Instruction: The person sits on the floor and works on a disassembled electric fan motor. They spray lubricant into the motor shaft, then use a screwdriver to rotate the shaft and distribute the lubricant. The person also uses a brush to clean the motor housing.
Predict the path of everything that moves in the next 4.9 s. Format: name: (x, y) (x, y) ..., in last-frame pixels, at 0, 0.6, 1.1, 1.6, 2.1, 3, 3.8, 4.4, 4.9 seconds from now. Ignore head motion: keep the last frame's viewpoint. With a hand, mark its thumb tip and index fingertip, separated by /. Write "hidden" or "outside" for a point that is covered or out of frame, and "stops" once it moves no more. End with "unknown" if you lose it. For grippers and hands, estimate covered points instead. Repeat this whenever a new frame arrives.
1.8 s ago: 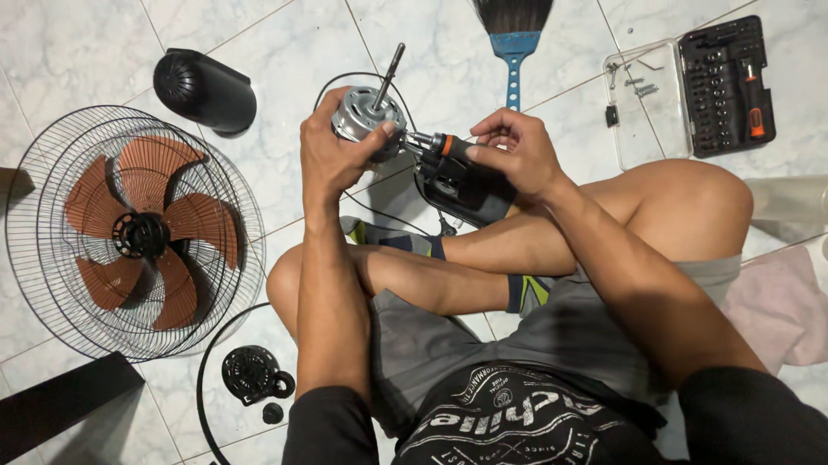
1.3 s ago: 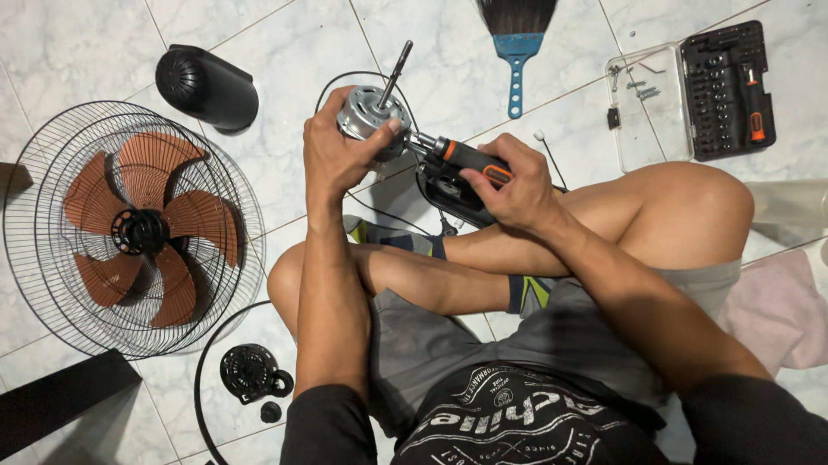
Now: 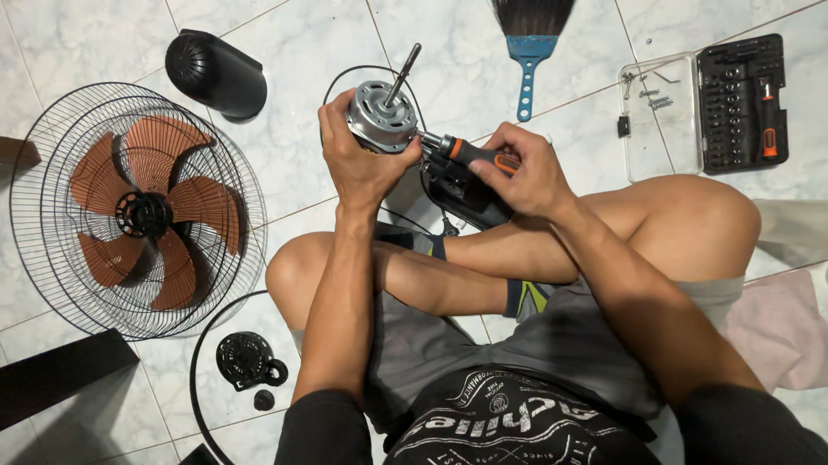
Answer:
right hand: (473, 166)/(489, 157) (482, 174)/(490, 167) (477, 166)/(487, 168) (493, 141)/(491, 160) (481, 164)/(494, 147) (492, 136)/(487, 162) (481, 157)/(494, 160) (485, 146)/(478, 174) (469, 162)/(484, 142)

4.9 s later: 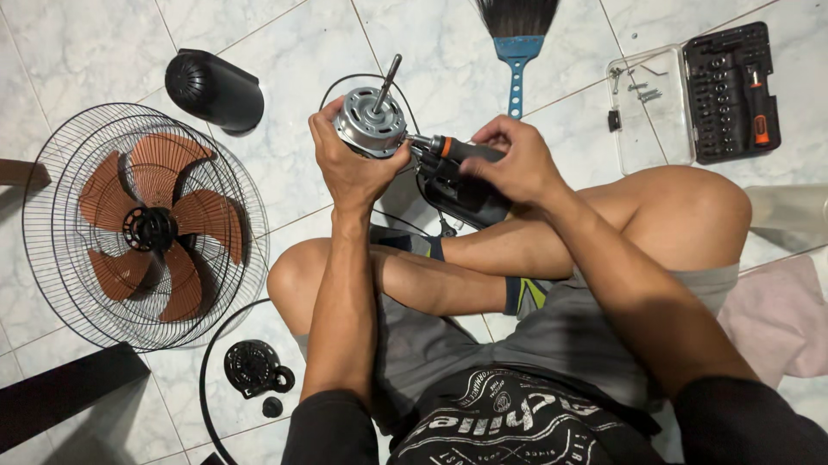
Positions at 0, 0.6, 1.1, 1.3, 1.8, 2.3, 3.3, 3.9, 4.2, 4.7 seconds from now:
silver fan motor with shaft: (371, 121) (370, 122) (369, 124) (368, 123) (354, 114) (355, 112) (363, 95) (363, 95) (370, 98) (393, 105)
large black and orange screwdriver: (459, 151) (458, 157) (456, 159) (455, 155) (445, 153) (449, 143) (462, 131) (463, 130) (473, 130) (483, 138)
left hand: (403, 138)/(343, 103) (404, 139)/(342, 102) (400, 146)/(347, 97) (398, 146)/(345, 99) (386, 139)/(331, 91) (387, 133)/(328, 83) (397, 120)/(336, 69) (397, 120)/(336, 70) (411, 125)/(340, 73) (426, 128)/(365, 80)
right hand: (463, 163)/(476, 143) (458, 178)/(473, 148) (466, 179)/(466, 164) (462, 177)/(465, 151) (463, 150)/(461, 160) (454, 162)/(465, 137) (463, 142)/(471, 132) (480, 140)/(468, 127) (495, 125)/(487, 141) (490, 153)/(504, 139)

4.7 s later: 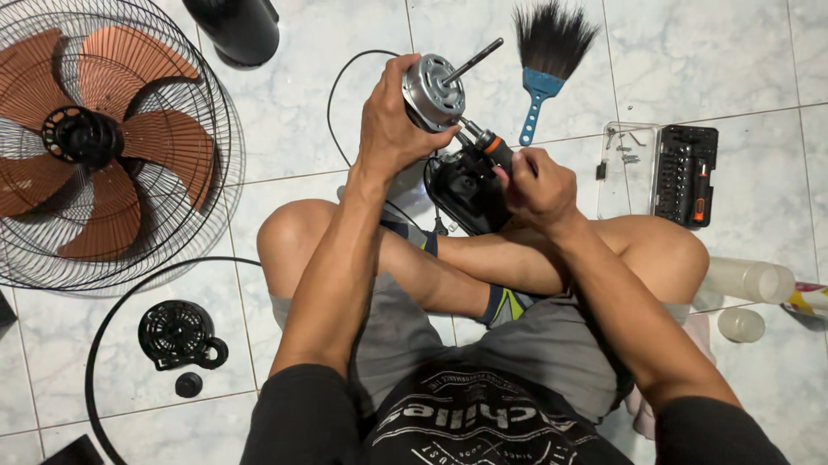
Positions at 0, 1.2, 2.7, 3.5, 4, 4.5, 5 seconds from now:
left hand: (454, 124)/(417, 57) (457, 134)/(417, 61) (462, 101)/(422, 59) (469, 99)/(425, 59) (463, 109)/(422, 55) (451, 127)/(424, 61) (450, 129)/(423, 61)
right hand: (500, 167)/(517, 157) (510, 165)/(510, 176) (507, 160)/(523, 156) (506, 159)/(526, 151) (503, 164)/(521, 145) stops

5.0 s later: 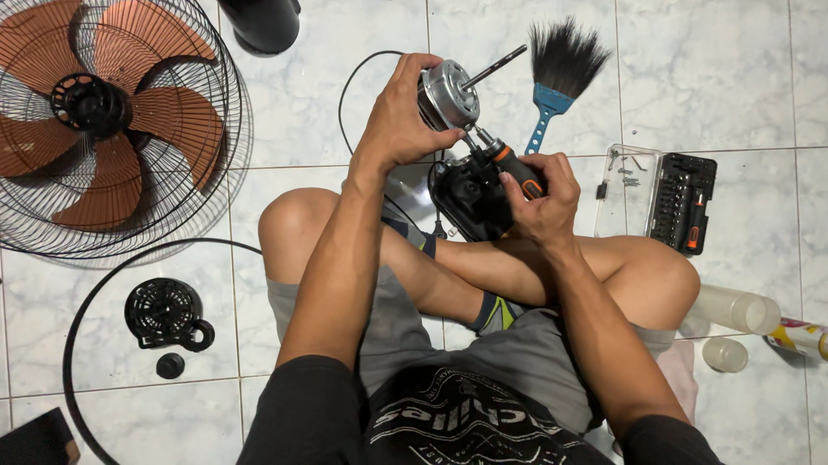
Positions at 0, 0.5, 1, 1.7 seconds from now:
right hand: (506, 173)/(524, 161) (506, 174)/(524, 161) (513, 169)/(524, 158) (520, 160)/(509, 161)

